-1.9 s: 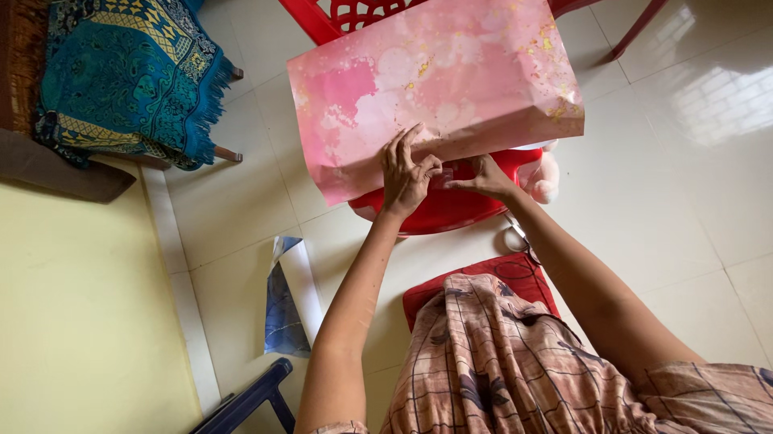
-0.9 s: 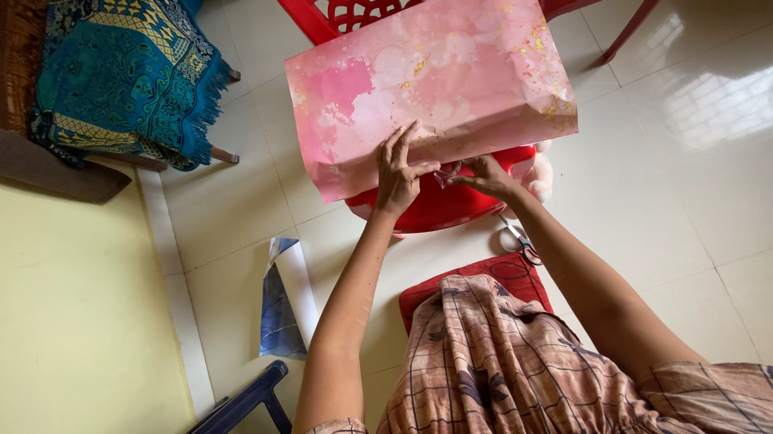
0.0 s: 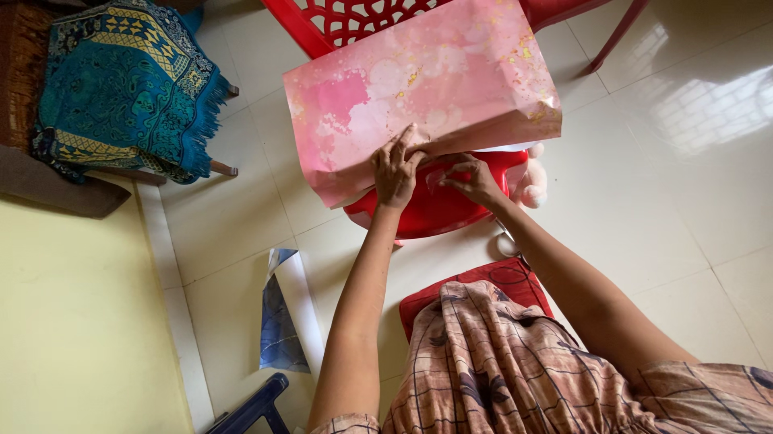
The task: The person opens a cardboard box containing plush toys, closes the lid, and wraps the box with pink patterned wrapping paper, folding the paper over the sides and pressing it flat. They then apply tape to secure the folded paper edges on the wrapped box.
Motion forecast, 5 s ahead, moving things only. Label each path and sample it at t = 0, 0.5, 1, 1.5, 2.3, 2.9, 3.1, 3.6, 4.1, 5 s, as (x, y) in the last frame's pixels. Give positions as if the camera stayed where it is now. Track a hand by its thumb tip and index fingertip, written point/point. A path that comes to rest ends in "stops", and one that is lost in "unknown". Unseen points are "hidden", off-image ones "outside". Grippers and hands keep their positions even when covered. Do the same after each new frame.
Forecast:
pink patterned wrapping paper around a box: (420, 96) (424, 97) (425, 99) (423, 100) (422, 98) (423, 97) (418, 99) (423, 97) (414, 88) (399, 56)
left hand: (420, 156)/(421, 153) (422, 162)/(423, 155) (423, 158)/(423, 154) (423, 158)/(422, 155) (423, 158)/(422, 155) (426, 165)/(422, 156) (422, 158)/(420, 154) (427, 155)/(426, 146) (425, 146)/(416, 142) outside
right hand: (443, 185)/(444, 176) (443, 173)/(445, 163) (443, 169)/(444, 160) (443, 163)/(445, 157) (441, 161)/(445, 156) (448, 161)/(456, 156) (444, 162)/(458, 161) (449, 166)/(455, 165) (434, 124)/(435, 119) outside

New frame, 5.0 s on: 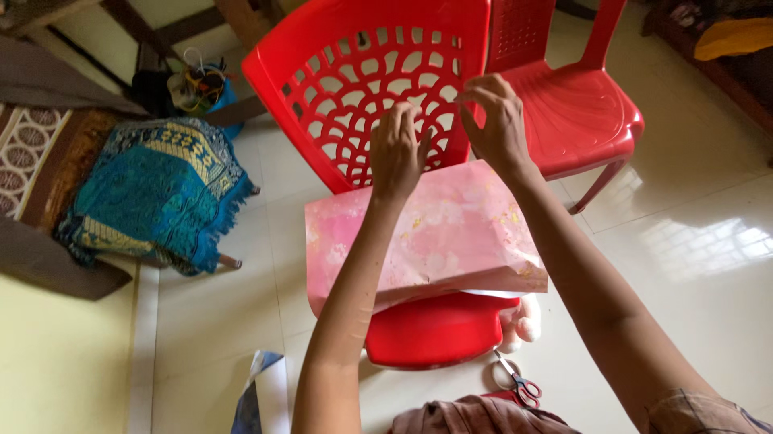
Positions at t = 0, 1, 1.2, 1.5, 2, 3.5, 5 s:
left hand: (433, 126)/(415, 110) (394, 41)/outside (397, 54)/outside (398, 60)/(417, 1) (413, 53)/(417, 3) (404, 59)/(418, 2) (405, 62)/(419, 4)
right hand: (462, 108)/(461, 102) (455, 30)/(454, 12) (450, 32)/(449, 13) (434, 48)/(444, 8) (426, 53)/(445, 10) (446, 36)/(447, 5) (431, 57)/(432, 40)

